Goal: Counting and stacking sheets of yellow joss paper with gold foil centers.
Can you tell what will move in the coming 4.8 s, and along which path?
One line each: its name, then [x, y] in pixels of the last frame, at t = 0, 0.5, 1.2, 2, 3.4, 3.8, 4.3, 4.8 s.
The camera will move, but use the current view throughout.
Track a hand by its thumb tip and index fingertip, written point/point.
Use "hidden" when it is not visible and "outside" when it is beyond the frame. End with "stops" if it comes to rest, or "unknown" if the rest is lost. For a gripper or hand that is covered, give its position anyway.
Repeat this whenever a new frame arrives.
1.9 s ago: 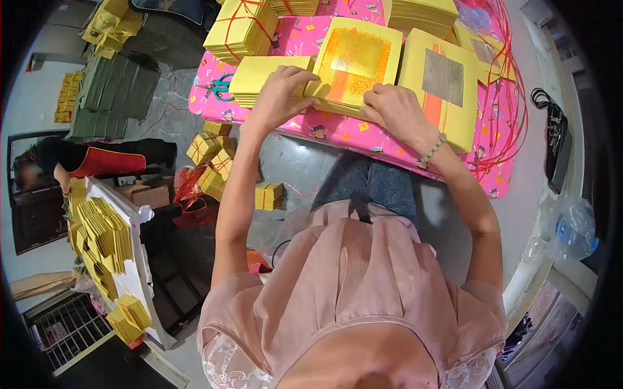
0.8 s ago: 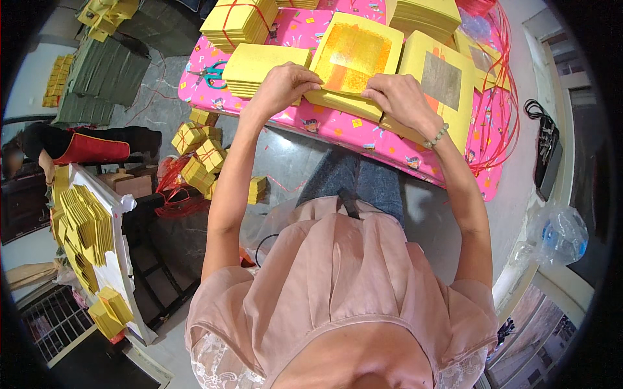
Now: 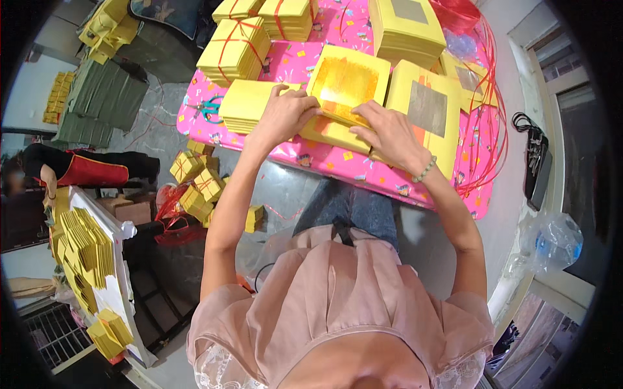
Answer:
batch of yellow joss paper with gold foil: [349, 83] [353, 63] stops
left hand: [318, 113]/[315, 108] [359, 108]/[363, 70] [361, 103]/[361, 73] [362, 102]/[362, 75] [357, 102]/[362, 74] [357, 100]/[361, 73] [341, 103]/[341, 75] [339, 99]/[336, 73]
right hand: [357, 123]/[362, 119] [374, 59]/[378, 59] [361, 59]/[361, 54] [363, 63]/[363, 56] [376, 118]/[374, 104] [373, 114]/[365, 93] [371, 110]/[365, 96] [365, 102]/[365, 94]

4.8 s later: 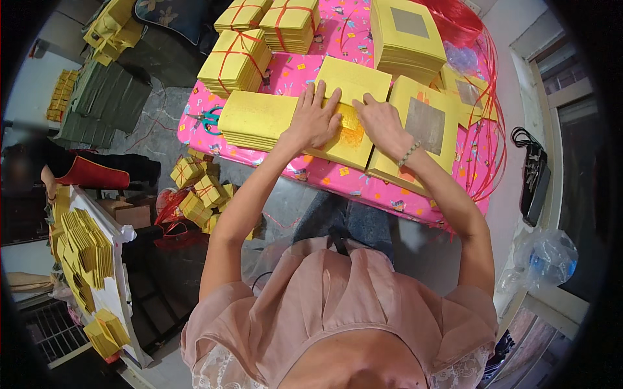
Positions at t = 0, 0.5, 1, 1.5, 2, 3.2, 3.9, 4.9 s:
batch of yellow joss paper with gold foil: [353, 83] [354, 80] [339, 71] [260, 108] [260, 116] [266, 117] [263, 112] [263, 112]
left hand: [339, 114]/[336, 88] [349, 108]/[341, 102] [336, 86]/[333, 78] [242, 115]/[229, 112] [246, 123]/[223, 121] [266, 123]/[260, 102] [371, 168]/[368, 124] [384, 170]/[387, 150]
right hand: [364, 118]/[364, 109] [365, 103]/[370, 103] [363, 74]/[372, 59] [277, 91]/[284, 83] [275, 102]/[282, 95] [284, 92]/[293, 79] [436, 192]/[453, 160] [433, 189]/[439, 172]

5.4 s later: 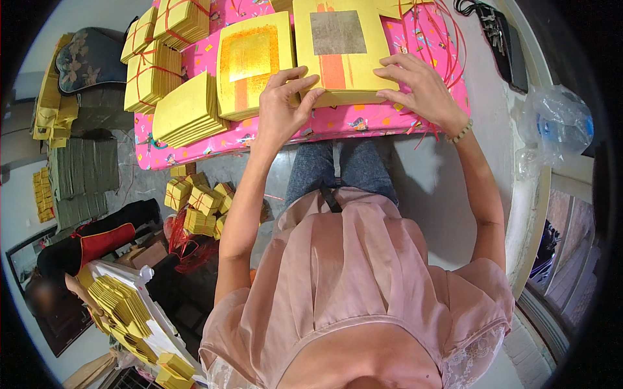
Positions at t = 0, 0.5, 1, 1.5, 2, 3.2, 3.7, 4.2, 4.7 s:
batch of yellow joss paper with silver foil: [339, 42] [338, 41] [339, 41] [340, 38] [339, 34] [340, 39] [339, 27] [339, 20] [340, 21]
left hand: [319, 93]/[314, 78] [319, 90]/[314, 78] [318, 86]/[313, 78] [320, 82]/[312, 76] [315, 75]/[318, 54] [307, 85]/[319, 57] [313, 50]/[292, 16] [357, 56]/[351, 16] [355, 53]/[349, 16]
right hand: [384, 92]/[382, 72] [384, 88]/[383, 72] [380, 97]/[383, 71] [376, 80]/[377, 68] [378, 70]/[379, 59] [380, 85]/[386, 39] [373, 36]/[374, 25] [353, 6]/[357, 1] [339, 4]/[339, 1]

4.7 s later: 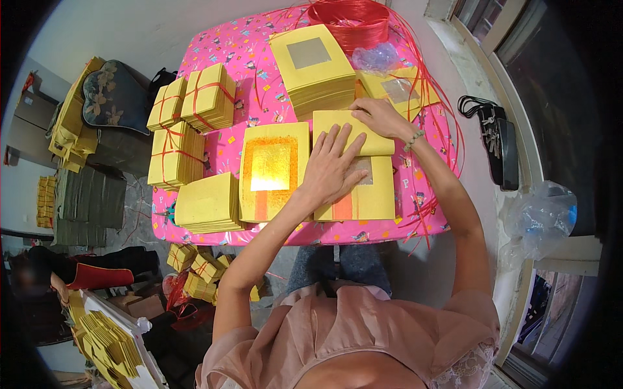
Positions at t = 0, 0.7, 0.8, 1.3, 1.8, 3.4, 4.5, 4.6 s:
batch of yellow joss paper with silver foil: [353, 132] [353, 133] [353, 134] [352, 128] [346, 134] [337, 138] [364, 169] [365, 171]
left hand: [364, 172]/[363, 135] [365, 170]/[363, 133] [364, 170]/[363, 135] [356, 159]/[354, 125] [331, 142]/[297, 86] [305, 147]/[302, 139] [352, 168]/[338, 145] [351, 166]/[346, 143]
right hand: [355, 114]/[355, 109] [352, 114]/[354, 108] [353, 117]/[354, 110] [392, 135]/[401, 127] [373, 146]/[372, 135] [389, 118]/[384, 108] [373, 174]/[377, 143] [374, 174]/[376, 146]

